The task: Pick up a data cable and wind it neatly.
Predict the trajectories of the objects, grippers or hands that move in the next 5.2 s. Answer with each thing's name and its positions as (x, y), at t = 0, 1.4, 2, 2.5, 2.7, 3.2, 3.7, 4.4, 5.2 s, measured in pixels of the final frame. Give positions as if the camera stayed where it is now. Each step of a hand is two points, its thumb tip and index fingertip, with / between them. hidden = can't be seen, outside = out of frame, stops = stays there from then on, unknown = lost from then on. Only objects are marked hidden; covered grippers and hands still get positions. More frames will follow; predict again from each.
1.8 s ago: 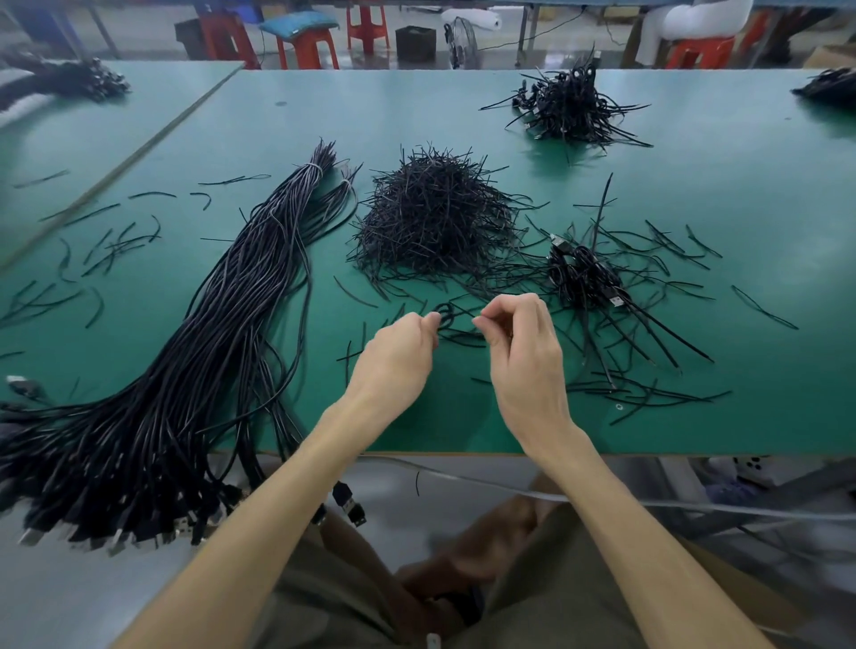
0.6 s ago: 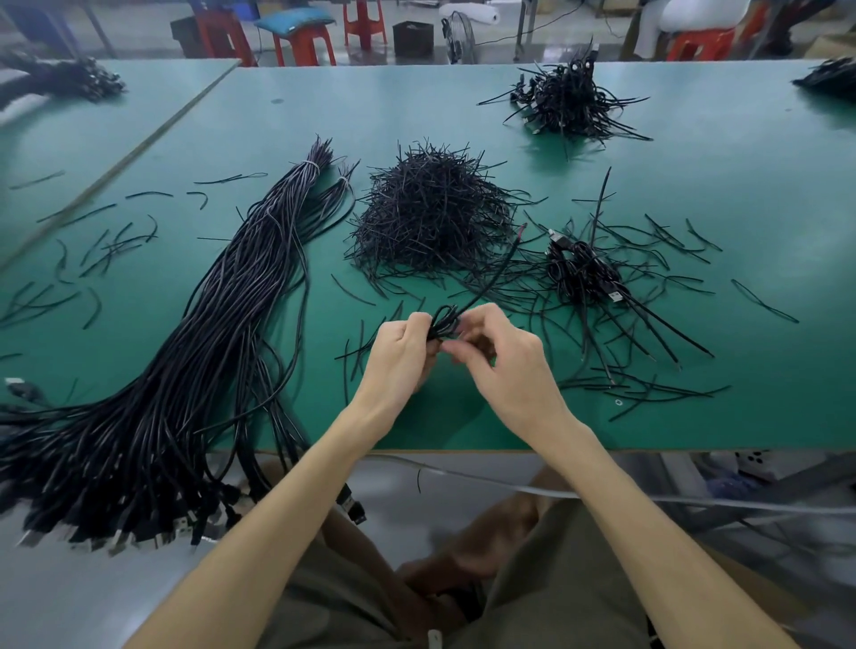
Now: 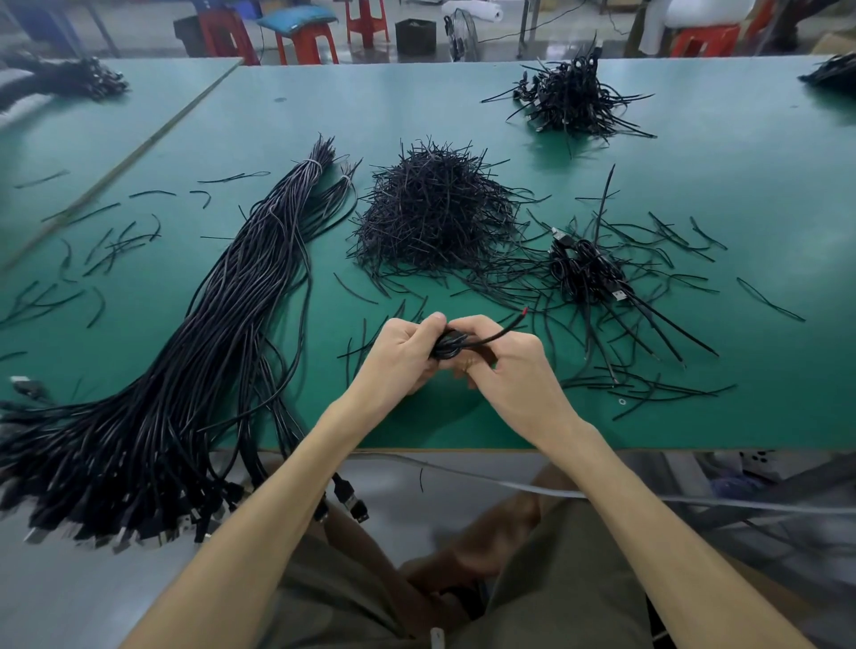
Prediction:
black USB data cable: (448, 344) (449, 330) (449, 331) (442, 338) (444, 342) (445, 344) (464, 322) (452, 318) (439, 333)
left hand: (436, 314)/(432, 366) (424, 313)/(419, 359) (430, 305)/(423, 364) (426, 304)/(406, 360) (425, 309)/(403, 359) (432, 311)/(409, 362) (448, 322)/(450, 320) (436, 312)/(434, 354) (414, 345)/(457, 319)
right hand: (453, 352)/(444, 331) (449, 345)/(450, 313) (435, 351)/(443, 308) (431, 359)/(432, 333) (437, 358)/(447, 354) (451, 354)/(443, 360) (461, 329)/(464, 347) (449, 338)/(452, 353) (458, 335)/(461, 343)

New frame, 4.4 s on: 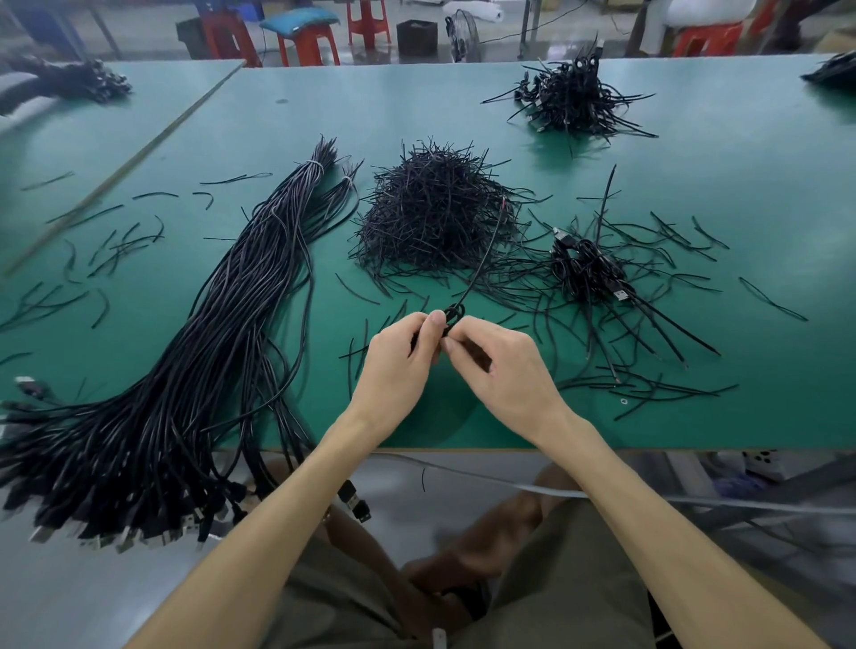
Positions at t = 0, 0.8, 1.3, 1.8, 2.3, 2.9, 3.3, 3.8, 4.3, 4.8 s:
black USB data cable: (452, 318) (438, 334) (477, 329) (471, 304) (454, 323) (438, 343) (428, 339) (440, 335) (582, 256) (611, 264)
left hand: (436, 313)/(435, 355) (414, 345)/(457, 319) (460, 322)/(470, 306) (467, 292)/(456, 289) (445, 331)/(458, 336) (448, 316)/(418, 363) (435, 319)/(430, 354) (438, 336)/(444, 351) (319, 299)/(292, 296) (317, 306)/(303, 319)
right hand: (449, 339)/(453, 354) (458, 336)/(462, 343) (472, 335)/(464, 335) (468, 322)/(474, 343) (472, 333)/(472, 344) (454, 336)/(466, 348) (448, 341)/(456, 339) (449, 332)/(454, 325) (579, 257)/(596, 244) (619, 255)/(626, 243)

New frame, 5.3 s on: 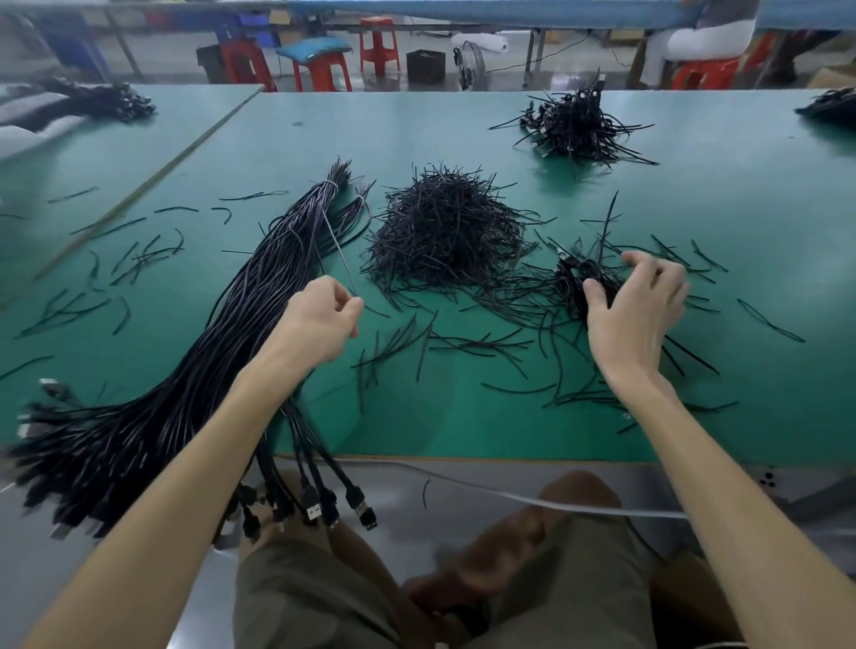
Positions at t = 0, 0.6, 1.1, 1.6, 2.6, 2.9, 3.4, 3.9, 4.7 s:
black USB data cable: (353, 305) (421, 347) (389, 354) (371, 321) (394, 355) (426, 366) (440, 335) (435, 342) (404, 335)
left hand: (355, 294)/(351, 308) (420, 341)/(412, 353) (361, 359)/(349, 390) (361, 331)/(369, 362) (365, 292)/(382, 309) (423, 375)/(414, 405) (440, 356)/(461, 351) (435, 358)/(449, 373) (396, 307)/(441, 301)
right hand: (591, 283)/(629, 260) (437, 343)/(410, 320) (445, 320)/(445, 354) (515, 302)/(505, 288) (401, 364)/(415, 402) (427, 362)/(489, 380) (459, 277)/(481, 335) (447, 278)/(464, 338) (423, 325)/(438, 389)

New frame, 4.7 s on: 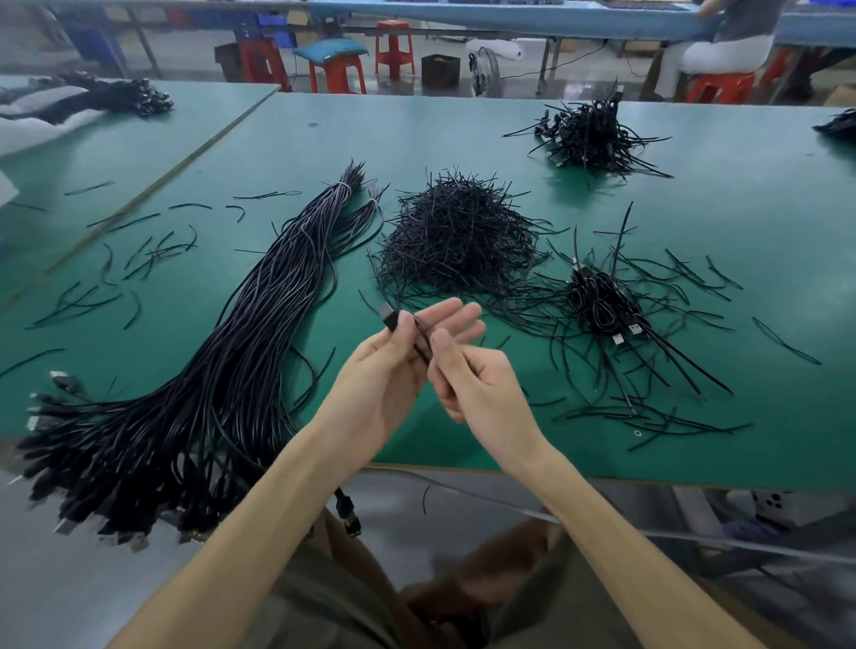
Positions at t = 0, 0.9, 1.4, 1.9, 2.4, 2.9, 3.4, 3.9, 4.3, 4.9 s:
black USB data cable: (417, 343) (435, 338) (416, 328) (432, 350) (416, 335) (398, 339) (413, 352) (420, 354) (422, 386) (422, 360)
left hand: (410, 314)/(455, 309) (447, 342)/(469, 335) (398, 296)/(406, 350) (446, 357)/(475, 364) (384, 309)/(385, 323) (372, 309)/(387, 332) (405, 325)/(433, 318) (409, 357)/(413, 359) (416, 383)/(419, 389) (422, 349)/(401, 380)
right hand: (437, 333)/(450, 398) (459, 291)/(461, 359) (478, 315)/(495, 370) (465, 297)/(475, 361) (452, 333)/(473, 385) (460, 342)/(463, 343) (399, 378)/(415, 361) (415, 376)/(413, 351) (448, 391)/(424, 388) (470, 397)/(434, 338)

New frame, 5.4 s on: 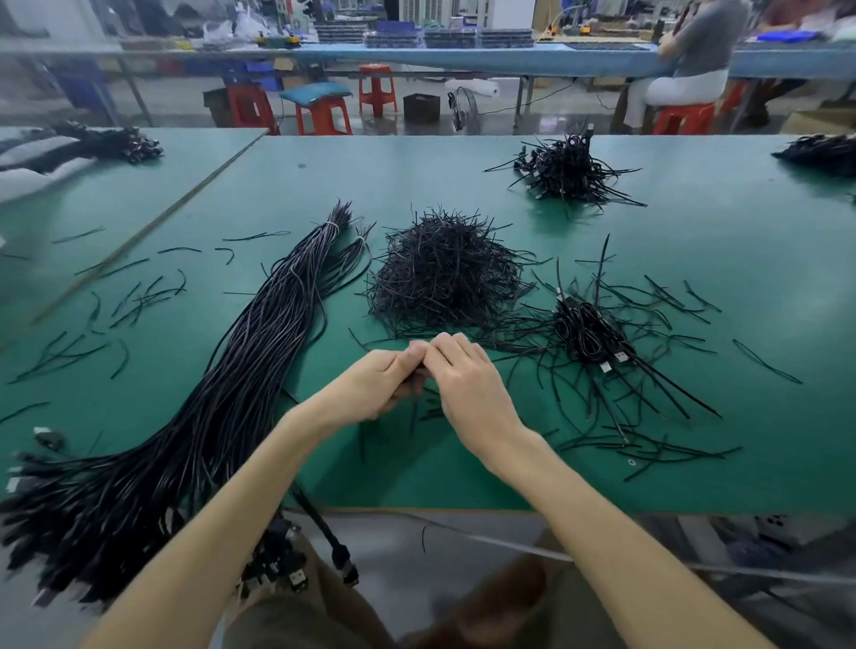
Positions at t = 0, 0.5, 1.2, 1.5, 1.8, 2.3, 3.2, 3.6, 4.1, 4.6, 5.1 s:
black USB data cable: (420, 369) (381, 327) (385, 328) (379, 324) (393, 326) (394, 327) (421, 344) (416, 343) (421, 346) (430, 354) (432, 351)
black twist tie: hidden hidden hidden hidden (446, 351) (443, 349) (423, 358) (420, 357) (415, 362) hidden hidden
left hand: (423, 341)/(415, 390) (375, 313)/(382, 351) (376, 314)/(385, 354) (371, 313)/(382, 351) (386, 318)/(384, 357) (387, 318)/(388, 358) (414, 333)/(402, 371) (404, 336)/(403, 368) (407, 341)/(414, 379) (414, 346)/(447, 364) (421, 335)/(404, 384)
right hand: (448, 377)/(429, 352) (405, 387)/(421, 367) (449, 368)/(441, 370) (459, 364)/(451, 366) (460, 353)/(455, 360) (464, 348)/(455, 351) (430, 364)/(434, 364) (426, 366)/(426, 363) (423, 359)/(421, 314) (422, 372)/(416, 328) (424, 363)/(438, 370)

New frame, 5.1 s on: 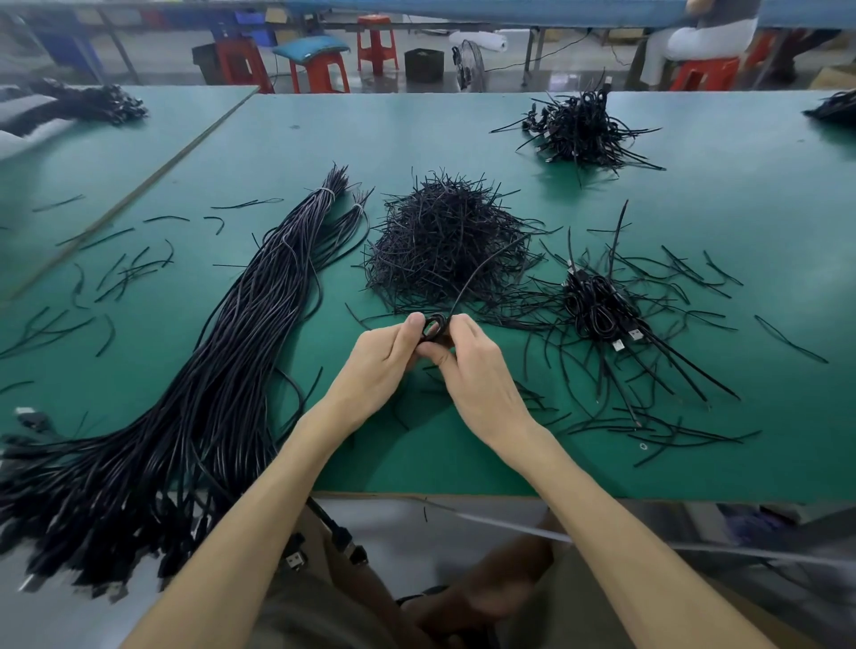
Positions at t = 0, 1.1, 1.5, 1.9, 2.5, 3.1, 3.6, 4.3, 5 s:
black USB data cable: (432, 328) (427, 329) (430, 331) (430, 356) (454, 295) (443, 340) (433, 323) (459, 352) (581, 256)
black twist tie: hidden hidden (446, 329) (445, 339) (448, 320) (451, 346) hidden hidden hidden
left hand: (420, 312)/(403, 364) (416, 329)/(412, 358) (402, 311)/(427, 324) (409, 350)/(483, 299) (438, 305)/(421, 356) (434, 357)/(465, 311) (447, 322)/(432, 353) (452, 353)/(450, 379) (293, 316)/(270, 314)
right hand: (423, 341)/(439, 348) (433, 342)/(440, 352) (461, 326)/(462, 343) (460, 331)/(462, 346) (454, 320)/(461, 331) (467, 349)/(467, 359) (447, 352)/(455, 366) (474, 358)/(492, 351) (591, 265)/(605, 255)

